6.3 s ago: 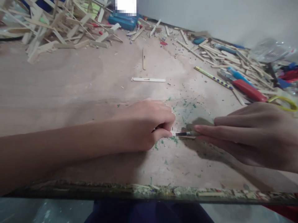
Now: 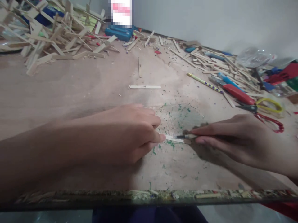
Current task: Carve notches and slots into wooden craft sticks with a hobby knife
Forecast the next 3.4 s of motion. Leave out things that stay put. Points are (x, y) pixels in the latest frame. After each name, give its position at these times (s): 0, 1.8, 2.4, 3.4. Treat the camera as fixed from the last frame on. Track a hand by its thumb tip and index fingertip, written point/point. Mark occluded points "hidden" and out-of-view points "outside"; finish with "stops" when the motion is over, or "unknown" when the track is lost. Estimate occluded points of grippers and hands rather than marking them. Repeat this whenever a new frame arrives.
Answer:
hobby knife: (189, 136) hidden (191, 132) (198, 129)
wooden craft stick: (169, 139) (171, 138) (175, 152) (176, 139)
left hand: (152, 138)/(149, 148) (157, 139)/(151, 151) (169, 135)/(159, 146) (171, 146)/(173, 143)

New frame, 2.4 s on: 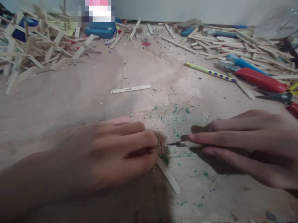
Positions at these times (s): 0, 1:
hobby knife: (189, 144) (198, 138)
wooden craft stick: (166, 173) (168, 154)
left hand: (156, 151)/(150, 161) (159, 166)/(165, 160)
right hand: (207, 149)/(183, 149) (217, 144)/(203, 137)

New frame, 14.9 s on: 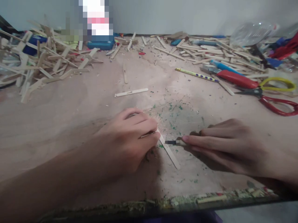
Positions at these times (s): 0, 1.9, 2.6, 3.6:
hobby knife: (181, 142) (170, 131) (170, 131) hidden
wooden craft stick: (168, 149) (156, 135) stops
left hand: (152, 133)/(157, 142) (161, 147)/(161, 119) (164, 148)/(163, 117) (163, 148)/(162, 119)
right hand: (192, 146)/(181, 146) (189, 130)/(164, 130) (192, 126)/(165, 129) unknown

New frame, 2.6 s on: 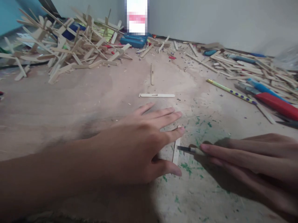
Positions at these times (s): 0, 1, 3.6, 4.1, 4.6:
wooden craft stick: (176, 151) (176, 151) (182, 147) (180, 147) (179, 147)
left hand: (183, 169)/(185, 131) (182, 169)/(183, 132) (185, 164)/(185, 130) (181, 162)/(183, 131) (185, 166)/(184, 130)

